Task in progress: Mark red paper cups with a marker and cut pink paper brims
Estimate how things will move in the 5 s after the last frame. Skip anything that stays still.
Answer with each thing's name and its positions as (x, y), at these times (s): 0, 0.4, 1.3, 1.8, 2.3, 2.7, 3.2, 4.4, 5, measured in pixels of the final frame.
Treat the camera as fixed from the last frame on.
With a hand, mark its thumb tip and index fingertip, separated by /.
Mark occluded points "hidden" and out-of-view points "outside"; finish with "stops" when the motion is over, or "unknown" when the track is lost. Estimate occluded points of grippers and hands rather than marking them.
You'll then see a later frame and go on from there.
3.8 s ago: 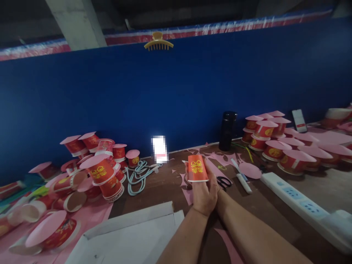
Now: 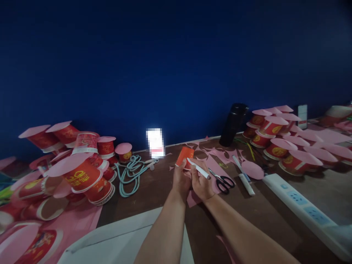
white marker pen: (199, 169) (200, 168) (203, 165) (205, 164) (205, 165) (205, 165) (205, 165) (207, 165) (204, 166)
right hand: (193, 167)/(189, 160) (194, 165)/(190, 160) (196, 163)/(193, 158) (198, 161)/(195, 157) (198, 162)/(194, 158) (198, 162)/(194, 158) (198, 162)/(195, 157) (200, 162)/(196, 157) (197, 163)/(194, 158)

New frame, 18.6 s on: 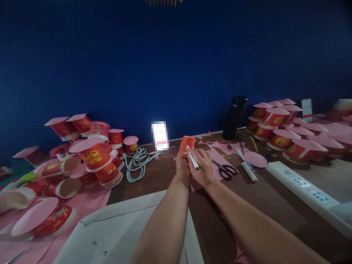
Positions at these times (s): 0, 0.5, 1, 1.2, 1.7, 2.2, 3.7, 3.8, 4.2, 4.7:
white marker pen: (193, 158) (193, 157) (192, 160) (193, 158) (192, 159) (193, 159) (186, 167) (186, 167) (187, 166) (192, 158)
left hand: (189, 153)/(188, 154) (188, 153)/(187, 153) (189, 152)/(186, 154) (189, 154)/(187, 155) (189, 151)/(187, 153) (189, 152)/(187, 154) (181, 153)/(184, 156) (181, 152)/(184, 156) (182, 151)/(185, 154) (186, 150)/(185, 153)
right hand: (190, 157)/(186, 149) (190, 157)/(187, 149) (188, 158)/(184, 151) (190, 157)/(187, 150) (189, 158)/(185, 151) (189, 158)/(185, 152) (182, 165)/(176, 158) (182, 165)/(176, 157) (182, 164)/(177, 157) (188, 157)/(185, 151)

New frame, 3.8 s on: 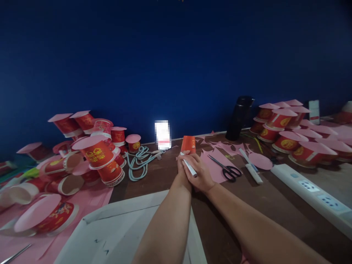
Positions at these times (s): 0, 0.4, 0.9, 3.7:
white marker pen: (190, 167) (190, 166) (196, 158) (197, 157)
left hand: (184, 152)/(187, 156) (185, 151)/(188, 154) (189, 150)/(189, 153) (192, 152)/(191, 153)
right hand: (186, 165)/(180, 157) (186, 164)/(180, 157) (191, 157)/(188, 151) (194, 156)/(191, 147)

